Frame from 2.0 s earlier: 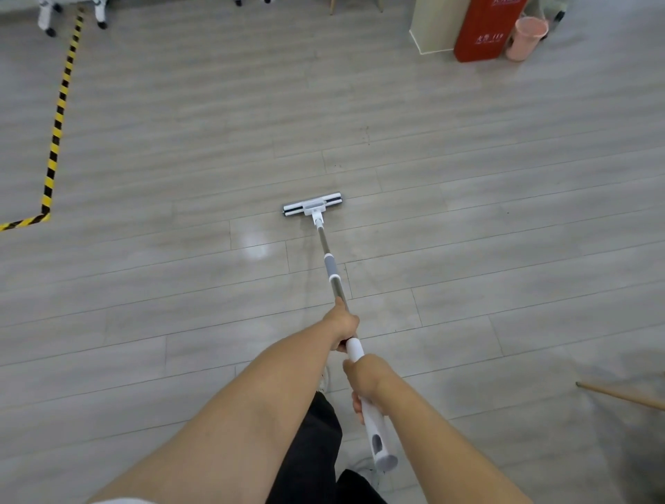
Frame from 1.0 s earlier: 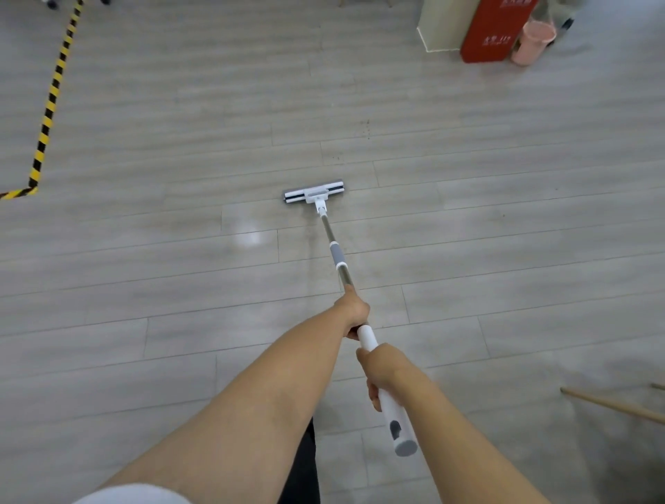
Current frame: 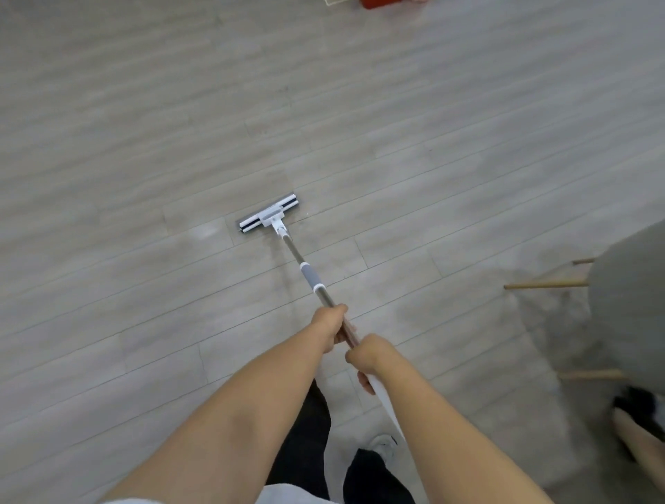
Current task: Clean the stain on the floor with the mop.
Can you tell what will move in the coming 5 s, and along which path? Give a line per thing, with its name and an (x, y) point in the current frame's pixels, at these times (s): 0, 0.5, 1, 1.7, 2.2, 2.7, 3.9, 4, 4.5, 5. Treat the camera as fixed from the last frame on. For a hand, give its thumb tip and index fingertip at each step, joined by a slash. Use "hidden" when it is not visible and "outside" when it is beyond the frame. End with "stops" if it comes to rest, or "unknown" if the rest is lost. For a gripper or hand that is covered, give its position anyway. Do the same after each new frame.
white mop with metal pole: (312, 276) (281, 217) (271, 81) outside outside outside outside outside outside outside
left hand: (345, 310)/(346, 318) (308, 254)/(312, 257) (305, 129)/(309, 134) outside/(277, 8) outside outside outside outside outside outside
right hand: (357, 357)/(362, 363) (325, 307)/(325, 306) (333, 146)/(333, 157) outside outside outside outside outside outside outside

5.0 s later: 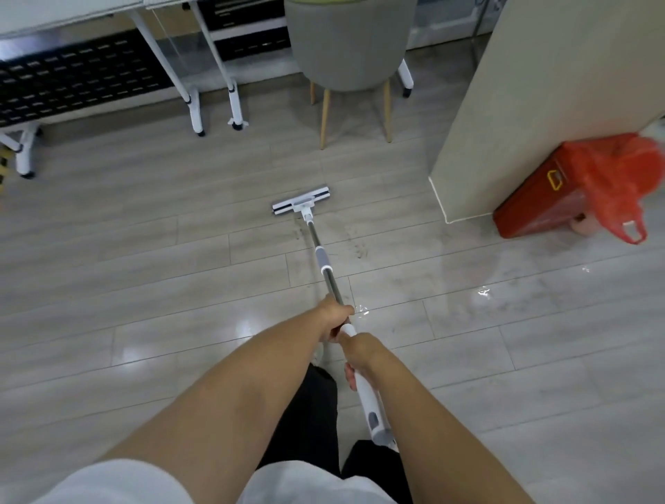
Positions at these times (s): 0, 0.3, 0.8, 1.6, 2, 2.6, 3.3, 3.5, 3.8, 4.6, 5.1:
white mop with metal pole: (323, 259) (307, 222) (292, 185) (345, 390) (355, 419) (323, 318) (347, 450) outside outside outside outside
left hand: (352, 310)/(345, 306) (327, 269)/(324, 268) (311, 229)/(308, 228) (375, 443)/(367, 434) (387, 475)/(377, 463) (346, 368)/(340, 355) (376, 503)/(362, 472) outside outside outside outside
right hand: (341, 338)/(341, 362) (319, 287)/(318, 308) (304, 244)/(303, 261) outside outside (344, 415)/(345, 441) outside outside outside outside outside

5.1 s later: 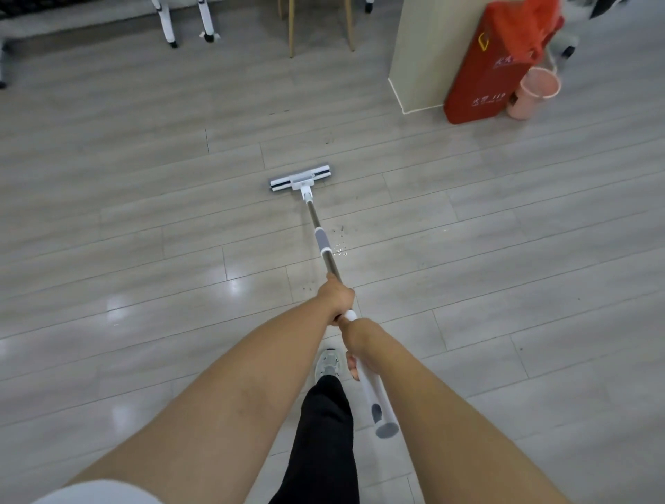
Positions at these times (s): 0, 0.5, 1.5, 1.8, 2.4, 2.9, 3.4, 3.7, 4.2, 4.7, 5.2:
white mop with metal pole: (323, 240) (394, 497) (349, 396) (361, 446) outside outside outside outside outside outside outside
left hand: (347, 290)/(329, 273) outside/(396, 498) (375, 454)/(359, 427) outside/(367, 463) outside outside outside outside outside outside outside
right hand: (346, 324)/(354, 341) outside outside outside outside outside outside outside outside outside outside

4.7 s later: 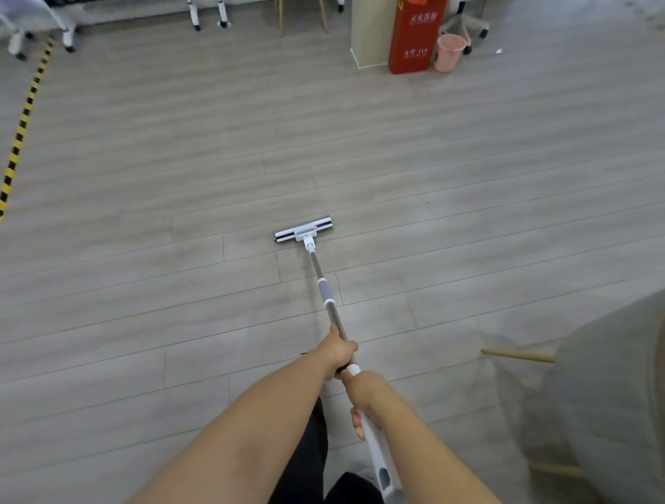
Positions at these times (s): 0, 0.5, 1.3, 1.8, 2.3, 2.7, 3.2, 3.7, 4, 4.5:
white mop with metal pole: (326, 291) (334, 257) (324, 170) (346, 73) (337, 10) outside outside outside outside outside
left hand: (356, 344)/(339, 326) (361, 294)/(357, 300) (346, 212)/(345, 213) (363, 117)/(361, 122) (356, 47)/(354, 53) (340, 0)/(339, 1) outside outside outside outside
right hand: (350, 386)/(354, 401) (367, 326)/(369, 337) (353, 233)/(356, 243) (380, 120)/(379, 125) (375, 35)/(376, 42) outside outside outside outside outside

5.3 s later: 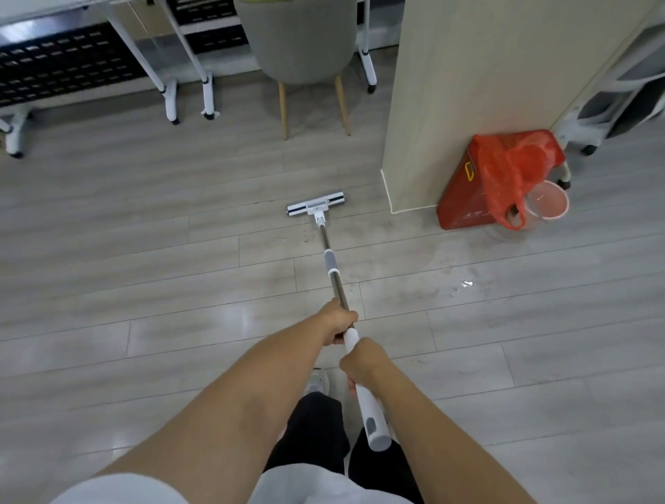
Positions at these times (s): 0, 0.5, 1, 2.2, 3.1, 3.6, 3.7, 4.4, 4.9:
white mop with metal pole: (331, 261) (293, 208) (290, 237) (315, 364) (299, 353) outside outside (343, 291) (342, 229)
left hand: (354, 318)/(350, 310) (313, 257)/(311, 250) (311, 288)/(306, 274) (340, 425)/(336, 404) (323, 414)/(317, 389) outside outside (366, 344)/(359, 328) (365, 274)/(360, 264)
right hand: (351, 364)/(352, 358) (306, 291)/(307, 287) (305, 329)/(306, 326) outside/(341, 489) (320, 496)/(327, 467) outside outside (367, 401)/(371, 394) (369, 312)/(370, 308)

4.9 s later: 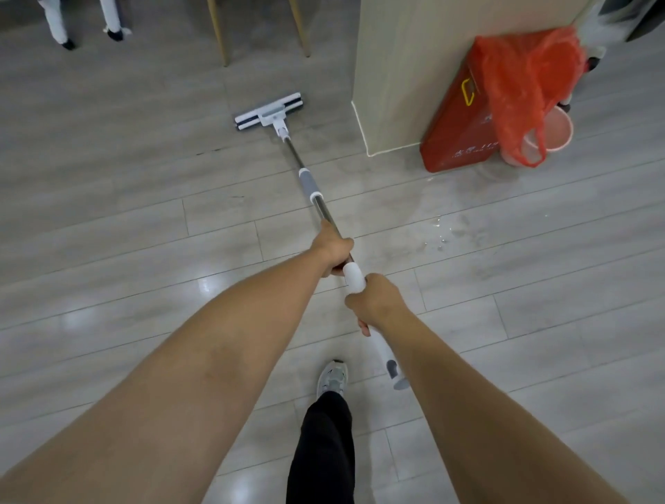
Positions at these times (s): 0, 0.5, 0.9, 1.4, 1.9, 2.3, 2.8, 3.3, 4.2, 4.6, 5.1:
white mop with metal pole: (310, 184) (350, 305) outside outside outside outside outside outside outside outside outside
left hand: (347, 244)/(338, 230) (385, 374)/(367, 343) outside outside outside outside outside outside outside outside outside
right hand: (358, 303)/(358, 296) (399, 465)/(399, 443) outside outside outside outside outside outside outside outside outside

